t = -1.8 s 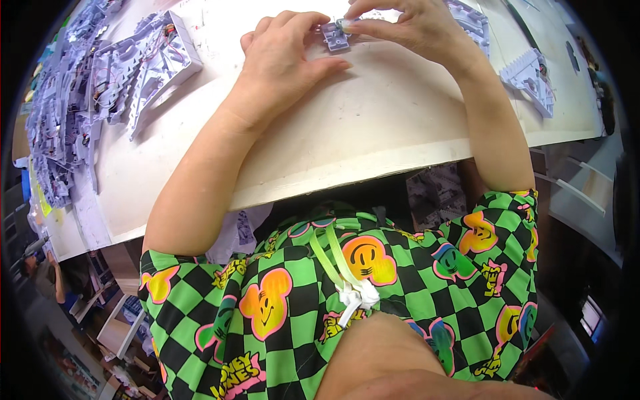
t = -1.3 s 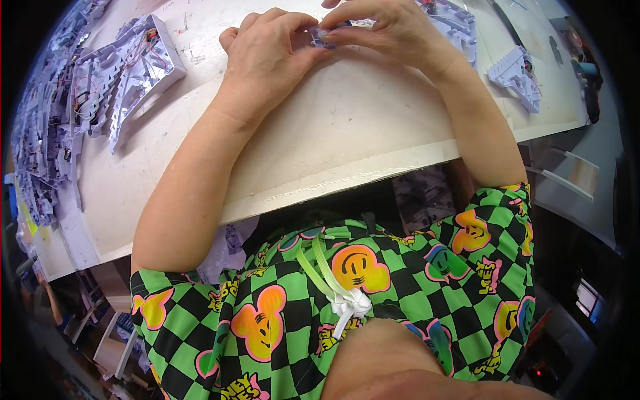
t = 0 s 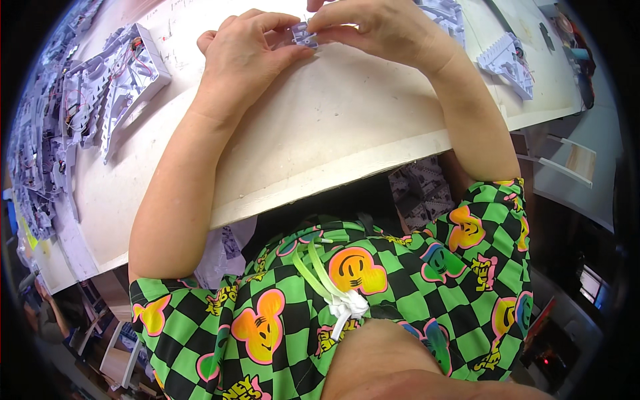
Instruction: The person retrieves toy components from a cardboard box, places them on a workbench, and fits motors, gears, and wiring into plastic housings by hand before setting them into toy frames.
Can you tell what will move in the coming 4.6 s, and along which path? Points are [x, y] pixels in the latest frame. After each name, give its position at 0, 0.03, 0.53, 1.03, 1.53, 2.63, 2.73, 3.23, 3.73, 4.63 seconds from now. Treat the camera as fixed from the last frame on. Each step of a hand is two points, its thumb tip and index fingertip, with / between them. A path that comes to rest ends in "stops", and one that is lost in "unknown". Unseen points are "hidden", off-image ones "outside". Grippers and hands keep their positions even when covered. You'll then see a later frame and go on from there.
small white gear: [309, 27] [309, 27] hidden hidden hidden [309, 14] [305, 16] [303, 30] [302, 30] hidden
left hand: [305, 53]/[293, 27] [305, 53]/[294, 27] [302, 52]/[291, 28] [303, 52]/[294, 29] [302, 51]/[290, 28] [290, 22]/[294, 19] [283, 25]/[282, 17] [298, 51]/[289, 25] stops
right hand: [326, 34]/[325, 29] [328, 33]/[325, 28] [318, 38]/[321, 35] [323, 37]/[323, 33] [317, 33]/[315, 29] [316, 23]/[308, 7] [317, 21]/[311, 6] [317, 37]/[308, 24] stops

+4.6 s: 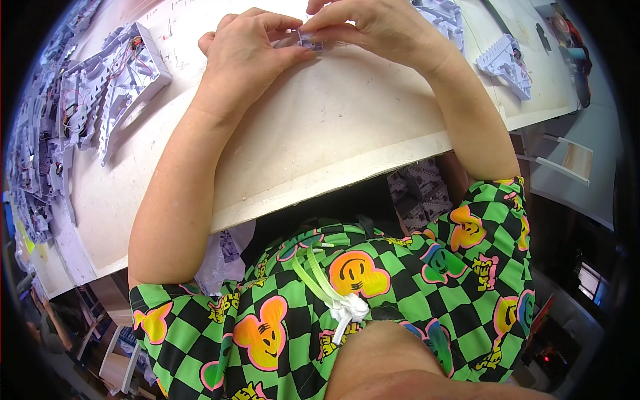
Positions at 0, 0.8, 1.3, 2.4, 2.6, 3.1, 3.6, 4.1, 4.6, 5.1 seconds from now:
left hand: [305, 53]/[294, 27] [308, 53]/[295, 28] [305, 52]/[293, 26] [312, 53]/[297, 28] [310, 52]/[296, 28] [309, 53]/[296, 28] [311, 53]/[301, 26] [301, 39]/[295, 33] [294, 38]/[292, 30] [310, 53]/[303, 22]
right hand: [320, 41]/[312, 29] [324, 37]/[314, 27] [328, 33]/[322, 22] [323, 41]/[317, 31] [324, 41]/[319, 31] [331, 31]/[325, 21] [321, 40]/[318, 31] [321, 42]/[317, 31] [331, 31]/[323, 21] [334, 39]/[317, 20]

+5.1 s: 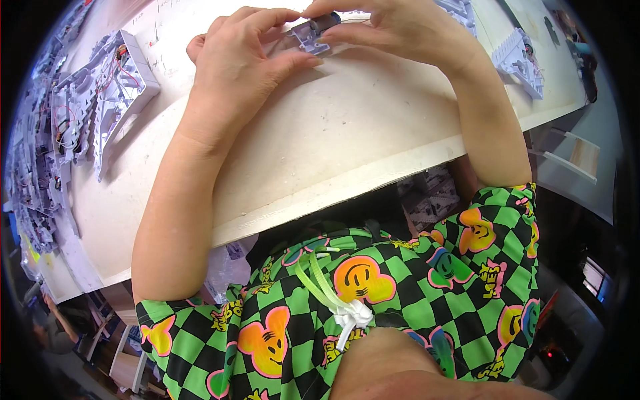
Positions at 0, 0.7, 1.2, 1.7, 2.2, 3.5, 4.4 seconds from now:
small lavender gearbox housing: [309, 39] [294, 10] [284, 3] [274, 16] [277, 3] [298, 48] hidden
small motor with blue cap: [325, 21] outside [302, 2] [293, 23] [299, 8] [303, 30] hidden
small white gear: hidden hidden hidden hidden [270, 23] [242, 13] [276, 23]
left hand: [307, 51]/[298, 17] [300, 30]/[281, 7] [228, 6]/[267, 15] [222, 8]/[280, 8] [219, 4]/[272, 9] [224, 10]/outside [263, 20]/[302, 6]
right hand: [333, 35]/[313, 14] outside/[317, 11] [320, 11]/outside [315, 26]/[313, 10] [315, 16]/outside [309, 18]/outside [297, 26]/[293, 15]

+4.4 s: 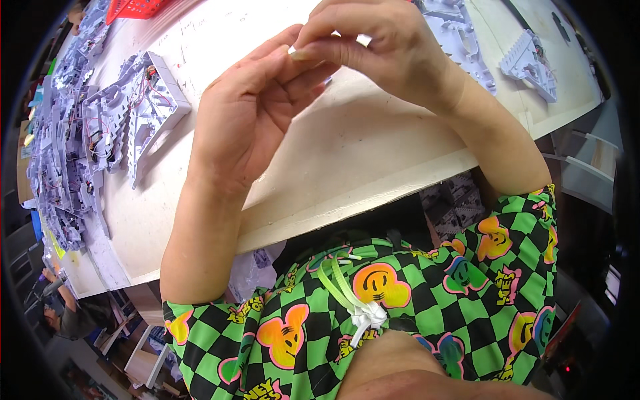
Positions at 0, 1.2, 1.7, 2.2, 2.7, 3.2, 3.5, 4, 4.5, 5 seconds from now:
small lavender gearbox housing: hidden [311, 70] [318, 72] [306, 67] [322, 64] [335, 64] [332, 64] [328, 64] [330, 62] [296, 99]
small motor with blue cap: hidden [318, 52] [329, 50] [321, 50] [341, 54] [354, 48] hidden hidden hidden [308, 85]
small white gear: [293, 51] hidden hidden hidden [324, 43] [336, 58] [332, 59] [326, 59] [328, 58] hidden
left hand: [281, 49]/[315, 32] [321, 92]/[295, 58] [316, 70]/[322, 47] [300, 81]/[284, 43] [316, 79]/[303, 53] [337, 78]/[317, 53] [333, 78]/[313, 52] [330, 77]/[308, 52] [326, 77]/[307, 53] [295, 114]/[283, 91]
right hand: [311, 54]/[307, 43] [337, 46]/[334, 35] [358, 19]/[358, 7] [352, 25]/[351, 13] [333, 50]/[334, 37] [347, 63]/[343, 50] [342, 63]/[334, 50] [337, 65]/[332, 51] [359, 59]/[339, 59] [386, 72]/[368, 72]

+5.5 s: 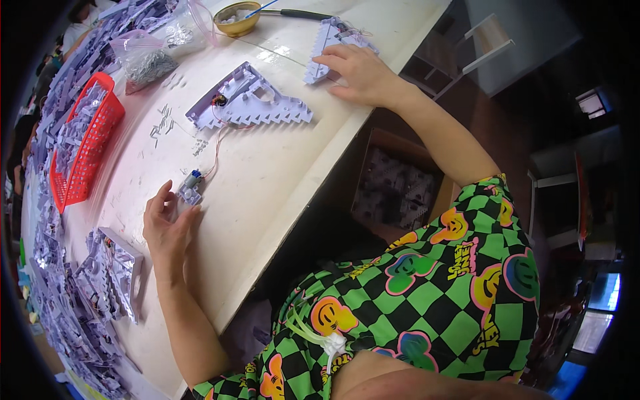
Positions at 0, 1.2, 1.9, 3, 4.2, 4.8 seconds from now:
small lavender gearbox housing: [189, 194] [178, 164] [170, 141] [170, 141] [170, 141] hidden
small motor with blue cap: [192, 180] [187, 141] [170, 123] [170, 123] hidden hidden
lavender triangular toy frame: [245, 102] [207, 69] [295, 43] stops
lavender triangular toy frame: [335, 45] [339, 25] [317, 36] [312, 51] [262, 135] [262, 135]
left hand: [194, 209]/[172, 183] [189, 170]/[172, 160] [190, 129]/[174, 107] [313, 93]/[303, 84] [184, 143]/[178, 124] [184, 123]/[188, 98]
right hand: [338, 83]/[322, 58] [259, 75]/[250, 56] [331, 52]/[337, 19] [344, 28]/[338, 30] [199, 111]/[199, 98] [185, 109]/[177, 105]

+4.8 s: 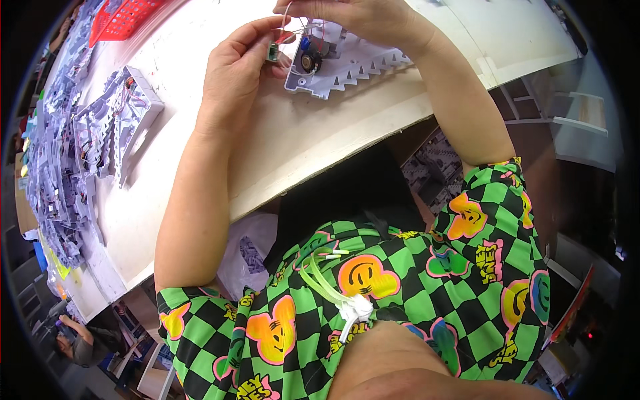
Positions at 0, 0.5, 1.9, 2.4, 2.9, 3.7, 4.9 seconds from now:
small motor with blue cap: [313, 45] hidden [242, 39] [244, 23] [218, 22] [234, 29] [252, 33]
small green wired circuit board: [273, 53] [289, 40] [300, 22] hidden hidden [323, 22] hidden
left hand: [277, 33]/[286, 21] [305, 48]/[297, 32] [249, 45]/[246, 24] [238, 28]/[236, 21] [218, 30]/[209, 12] [232, 39]/[225, 18] [236, 46]/[250, 47]
right hand: [290, 16]/[283, 11] [287, 6]/[277, 4] [312, 32]/[298, 18] [253, 23]/[248, 18] [306, 45]/[290, 32] outside [252, 23]/[256, 44]

